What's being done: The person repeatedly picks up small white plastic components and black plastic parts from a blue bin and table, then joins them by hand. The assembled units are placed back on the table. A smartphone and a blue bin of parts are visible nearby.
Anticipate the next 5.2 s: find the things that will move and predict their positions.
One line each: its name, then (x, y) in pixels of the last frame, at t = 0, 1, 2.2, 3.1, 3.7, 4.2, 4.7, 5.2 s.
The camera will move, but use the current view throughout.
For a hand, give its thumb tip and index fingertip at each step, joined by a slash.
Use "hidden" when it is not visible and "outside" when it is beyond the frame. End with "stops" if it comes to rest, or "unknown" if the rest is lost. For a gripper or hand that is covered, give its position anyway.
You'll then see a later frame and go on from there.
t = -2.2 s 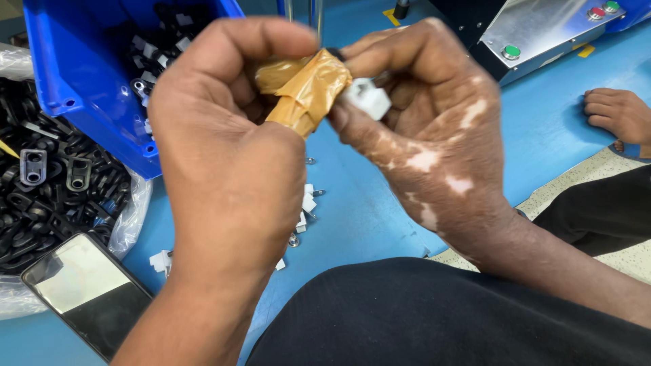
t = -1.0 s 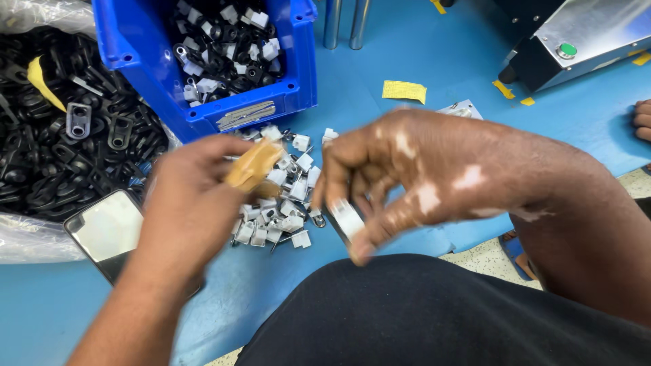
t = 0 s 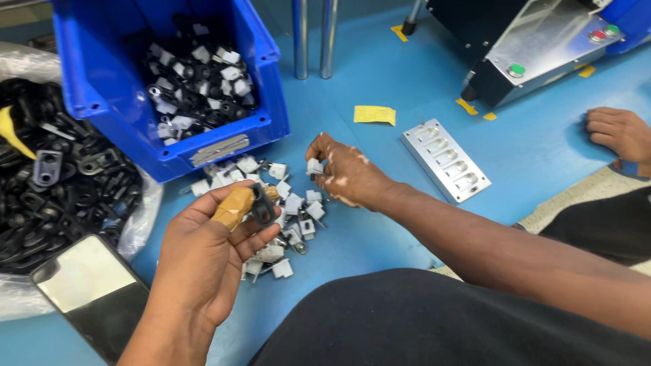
white plastic connector: (315, 167) (414, 132) (447, 80) (570, 52) outside outside outside outside
black oval cover: (261, 205) (338, 138) (384, 96) (443, 78) (541, 26) outside (616, 6) (586, 17)
left hand: (238, 196)/(248, 189) (321, 114)/(344, 123) (359, 105)/(345, 72) (423, 63)/(409, 45) (495, 51)/(493, 3) (601, 5)/outside (592, 7)/outside outside/(543, 11)
right hand: (314, 179)/(311, 158) (381, 140)/(370, 110) (385, 119)/(419, 67) (452, 92)/(466, 72) (550, 47)/(565, 23) (610, 46)/outside (589, 77)/(643, 4) (562, 77)/(620, 9)

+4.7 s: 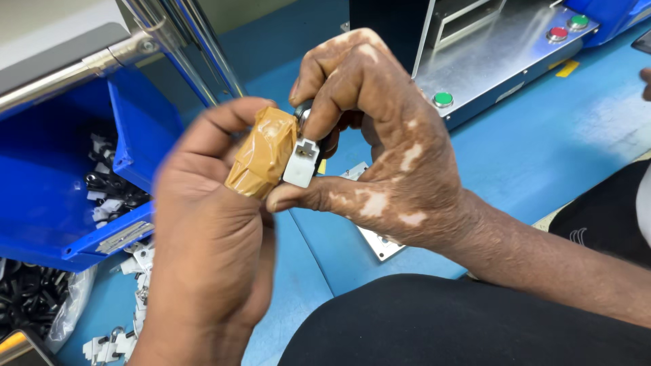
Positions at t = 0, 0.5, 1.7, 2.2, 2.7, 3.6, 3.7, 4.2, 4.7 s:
white plastic connector: (301, 165) (306, 155) (265, 190) hidden hidden hidden hidden hidden hidden
black oval cover: (305, 127) (304, 130) (247, 182) hidden hidden hidden hidden hidden hidden
white plastic connector: hidden hidden hidden (197, 263) (225, 260) (303, 161) (310, 154) (295, 147) (296, 152)
black oval cover: hidden hidden hidden hidden hidden (284, 227) (285, 207) (287, 183) (290, 179)
left hand: (280, 134)/(268, 103) (242, 128)/(282, 119) (228, 220)/(245, 202) outside (20, 276)/(6, 258) (267, 225)/(273, 195) (263, 208)/(279, 184) (258, 180)/(281, 171) (255, 169)/(283, 160)
right hand: (277, 216)/(317, 128) (284, 202)/(324, 122) (258, 263)/(247, 167) (211, 289)/(209, 243) (232, 269)/(220, 254) (303, 168)/(295, 149) (309, 163)/(303, 145) (297, 157)/(291, 136) (305, 164)/(291, 137)

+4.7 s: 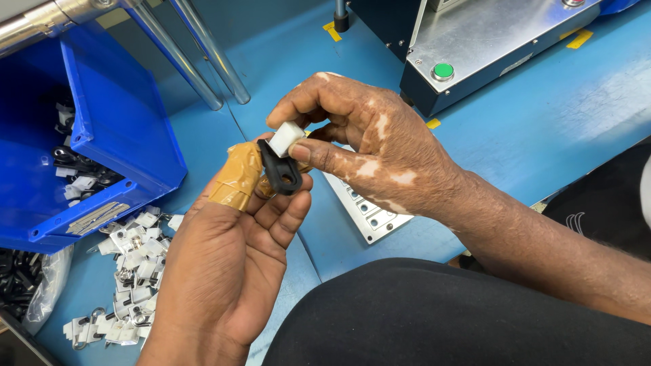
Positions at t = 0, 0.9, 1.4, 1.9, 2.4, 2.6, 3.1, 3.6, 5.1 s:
white plastic connector: (286, 139) (280, 138) (280, 114) (298, 120) (292, 116) (296, 112) (283, 120) (285, 100) (352, 98)
black oval cover: (280, 170) (277, 165) (264, 121) (287, 140) (282, 139) (279, 128) (269, 152) (264, 121) (318, 55)
left hand: (240, 158)/(272, 148) (256, 161)/(262, 136) (250, 175)/(244, 111) (258, 170)/(251, 112) (260, 162)/(245, 109) (248, 156)/(238, 118) (253, 144)/(232, 95) (225, 149)/(208, 108) (310, 99)/(271, 42)
right hand: (296, 154)/(280, 122) (290, 153)/(276, 128) (285, 146)/(292, 99) (294, 159)/(311, 103) (290, 156)/(318, 102) (290, 156)/(318, 95) (287, 162)/(306, 107) (274, 142)/(305, 87) (330, 124)/(352, 77)

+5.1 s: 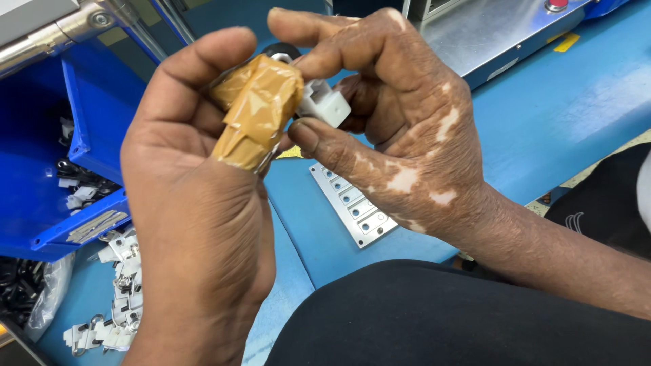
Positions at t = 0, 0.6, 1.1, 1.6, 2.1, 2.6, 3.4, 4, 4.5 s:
white plastic connector: (324, 104) (335, 90) (327, 90) (320, 98) (312, 104) (317, 110) (320, 134) (304, 123) (305, 113)
black oval cover: (285, 61) (305, 62) (296, 63) (288, 61) (285, 70) (303, 79) (330, 108) (313, 101) (311, 93)
left hand: (278, 107)/(239, 50) (287, 106)/(266, 45) (271, 96)/(261, 52) (280, 102)/(254, 63) (271, 130)/(250, 69) (256, 153)/(253, 54) (305, 100)/(291, 62) (263, 94)/(273, 63) (272, 119)/(284, 70)
right hand: (301, 131)/(321, 82) (323, 120)/(336, 74) (318, 121)/(325, 75) (313, 132)/(316, 77) (314, 137)/(314, 77) (306, 144)/(328, 89) (292, 185)/(341, 68) (293, 180)/(336, 72) (290, 175)/(335, 63)

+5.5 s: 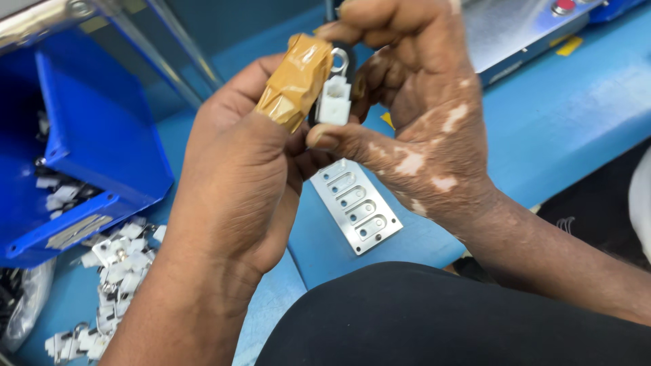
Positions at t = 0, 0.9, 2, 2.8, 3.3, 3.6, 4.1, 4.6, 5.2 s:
white plastic connector: (335, 101) (474, 75) (471, 72) (478, 70) (388, 85) (251, 177) outside outside hidden
black oval cover: (323, 89) (483, 61) (479, 59) (486, 56) (388, 84) (259, 185) outside (1, 350) hidden
left hand: (310, 90)/(321, 64) (472, 42)/(470, 45) (467, 48)/(467, 43) (476, 46)/(477, 40) (364, 85)/(376, 67) (221, 188)/(238, 175) outside outside outside
right hand: (319, 151)/(362, 29) (494, 109)/(493, 122) (492, 110)/(492, 122) (492, 108)/(494, 117) (466, 118)/(470, 132) (358, 116)/(361, 118) outside outside/(2, 320) (166, 301)/(173, 262)

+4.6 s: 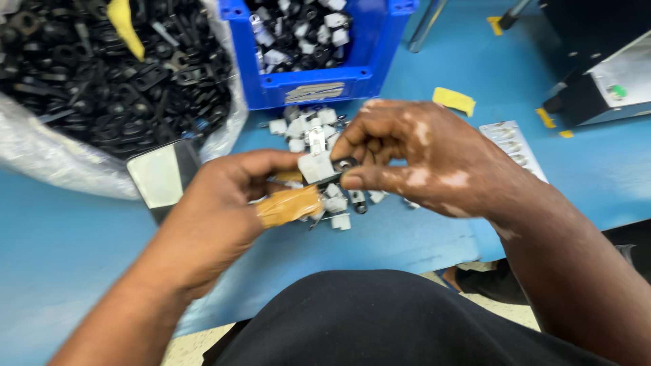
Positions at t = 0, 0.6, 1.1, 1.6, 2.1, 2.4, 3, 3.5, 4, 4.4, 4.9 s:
white plastic connector: (401, 205) (401, 205) (398, 180) (410, 228) (391, 160) (384, 96) (368, 100) (352, 45) (294, 95) (244, 96) (289, 61)
black oval cover: hidden hidden hidden (141, 74) (306, 144) (346, 118) (364, 108) (364, 51) (281, 132) (177, 139) (203, 122)
left hand: (298, 206)/(316, 160) (130, 90)/(118, 68) (100, 80)/(85, 59) (110, 64)/(120, 57) (292, 146)/(300, 117) (318, 111)/(337, 92) (348, 88)/(364, 79) (356, 80)/(345, 19) (266, 102)/(243, 65) (151, 160)/(123, 119) (135, 149)/(115, 109)
right hand: (343, 175)/(341, 143) (399, 200)/(401, 168) (415, 173)/(390, 171) (431, 219)/(400, 208) (414, 159)/(398, 133) (407, 97)/(405, 67) (404, 88)/(399, 53) (382, 61)/(389, 4) (299, 129)/(313, 65) (202, 160)/(211, 69) (220, 125)/(241, 49)

